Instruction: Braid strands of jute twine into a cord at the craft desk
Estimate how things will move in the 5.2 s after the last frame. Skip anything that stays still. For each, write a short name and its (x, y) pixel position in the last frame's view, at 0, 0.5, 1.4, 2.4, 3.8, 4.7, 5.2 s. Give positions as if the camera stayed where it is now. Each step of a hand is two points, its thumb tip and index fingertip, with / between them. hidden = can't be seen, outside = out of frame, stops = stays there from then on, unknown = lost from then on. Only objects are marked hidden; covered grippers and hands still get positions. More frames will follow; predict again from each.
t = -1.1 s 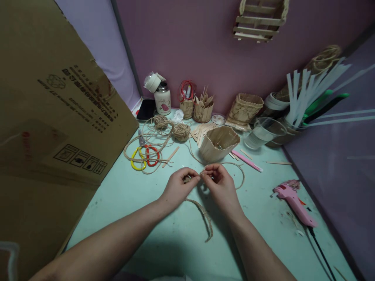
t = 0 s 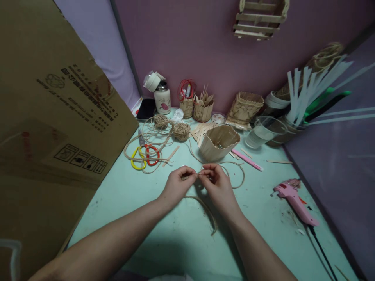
partly braided jute twine cord: (197, 175) (198, 175) (198, 175) (196, 175) (200, 176) (204, 186) (204, 180)
left hand: (196, 175)/(197, 176) (198, 178)/(198, 177) (199, 175)/(198, 176) (196, 174)/(196, 175) (202, 177)/(201, 181) (205, 189)/(202, 195) (207, 182)/(203, 187)
right hand: (200, 173)/(205, 167) (201, 173)/(205, 167) (202, 172)/(206, 167) (200, 174)/(199, 177) (202, 173)/(202, 173) (208, 171)/(210, 177) (213, 165)/(213, 170)

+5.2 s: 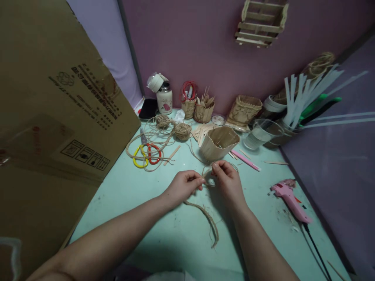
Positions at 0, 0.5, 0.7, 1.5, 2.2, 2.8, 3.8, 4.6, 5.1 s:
partly braided jute twine cord: (204, 178) (199, 171) (200, 173) (199, 170) (198, 171) (192, 162) (192, 166) (198, 169) (197, 170)
left hand: (208, 179)/(203, 184) (203, 173)/(202, 175) (203, 175)/(200, 175) (201, 173)/(198, 168) (199, 170)/(198, 168) (194, 163)/(192, 158) (192, 159)/(191, 165) (198, 170)/(199, 169) (200, 169)/(199, 168)
right hand: (214, 163)/(213, 168) (203, 170)/(200, 169) (203, 172)/(201, 173) (199, 172)/(198, 173) (200, 170)/(198, 171) (195, 161)/(194, 155) (202, 166)/(201, 165) (204, 165)/(201, 166) (211, 163)/(203, 169)

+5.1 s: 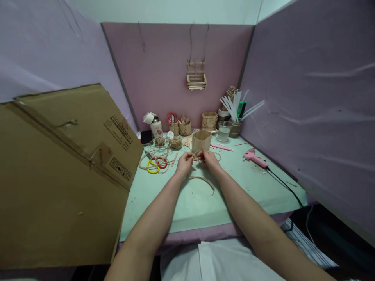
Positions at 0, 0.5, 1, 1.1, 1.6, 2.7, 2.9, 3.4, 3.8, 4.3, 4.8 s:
left hand: (196, 156)/(195, 156) (202, 159)/(201, 162) (198, 155)/(197, 157) (194, 153)/(194, 155) (193, 157)/(192, 156) (193, 155)/(193, 158) (192, 156)/(193, 159) (192, 157)/(193, 158) stops
right hand: (200, 146)/(198, 156) (201, 149)/(200, 155) (200, 149)/(201, 160) (199, 149)/(201, 162) (193, 157)/(194, 156) stops

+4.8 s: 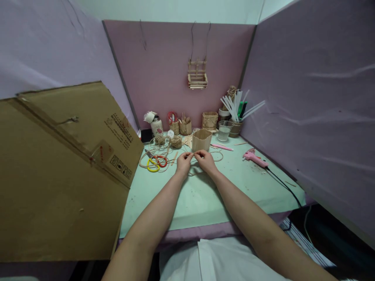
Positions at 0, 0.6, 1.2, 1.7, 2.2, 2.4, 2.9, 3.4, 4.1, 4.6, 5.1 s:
partly braided jute twine cord: (193, 154) (193, 155) (192, 156) (195, 156) (198, 158) (200, 160) (204, 159) (198, 156) stops
left hand: (194, 153)/(193, 154) (193, 154)/(192, 157) (193, 155)/(192, 156) (198, 156)/(194, 156) (198, 158)/(198, 162) (200, 161)/(201, 166) (205, 160)/(206, 162) (199, 155)/(199, 158) (195, 154)/(195, 152) stops
right hand: (195, 154)/(194, 156) (195, 155)/(195, 157) (194, 154)/(194, 156) (195, 152)/(195, 155) (196, 152)/(197, 156) (200, 152)/(201, 155) (204, 147)/(205, 150) (198, 152)/(198, 155) (197, 155)/(196, 157) (201, 155)/(200, 157) (200, 154)/(199, 149)

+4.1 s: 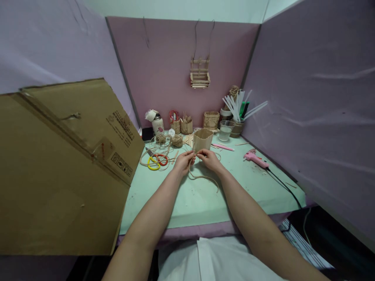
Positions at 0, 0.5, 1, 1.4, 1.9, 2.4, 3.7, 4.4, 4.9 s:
right hand: (197, 154)/(197, 156) (201, 154)/(201, 157) (200, 153)/(199, 148) (197, 155)/(196, 156) stops

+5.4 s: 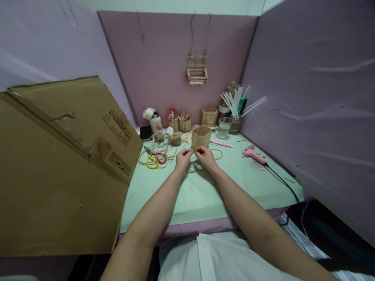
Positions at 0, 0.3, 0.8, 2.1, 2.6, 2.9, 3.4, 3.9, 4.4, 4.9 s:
partly braided jute twine cord: (193, 151) (194, 151) (193, 152) (193, 152) (197, 156) (201, 157) (199, 155) stops
left hand: (193, 150)/(193, 151) (194, 151)/(193, 151) (193, 152)/(192, 154) (194, 151)/(192, 154) (197, 155)/(197, 159) (200, 157)/(200, 161) (200, 154)/(200, 156) (197, 152)/(198, 153) (199, 152)/(199, 154) (196, 152)/(198, 154)
right hand: (195, 151)/(194, 152) (195, 150)/(195, 152) (195, 153)/(195, 154) (194, 150)/(194, 153) (197, 150)/(198, 152) (201, 149)/(202, 151) (201, 146)/(201, 149) (198, 150)/(195, 150) (201, 150)/(199, 151) (201, 150)/(198, 145)

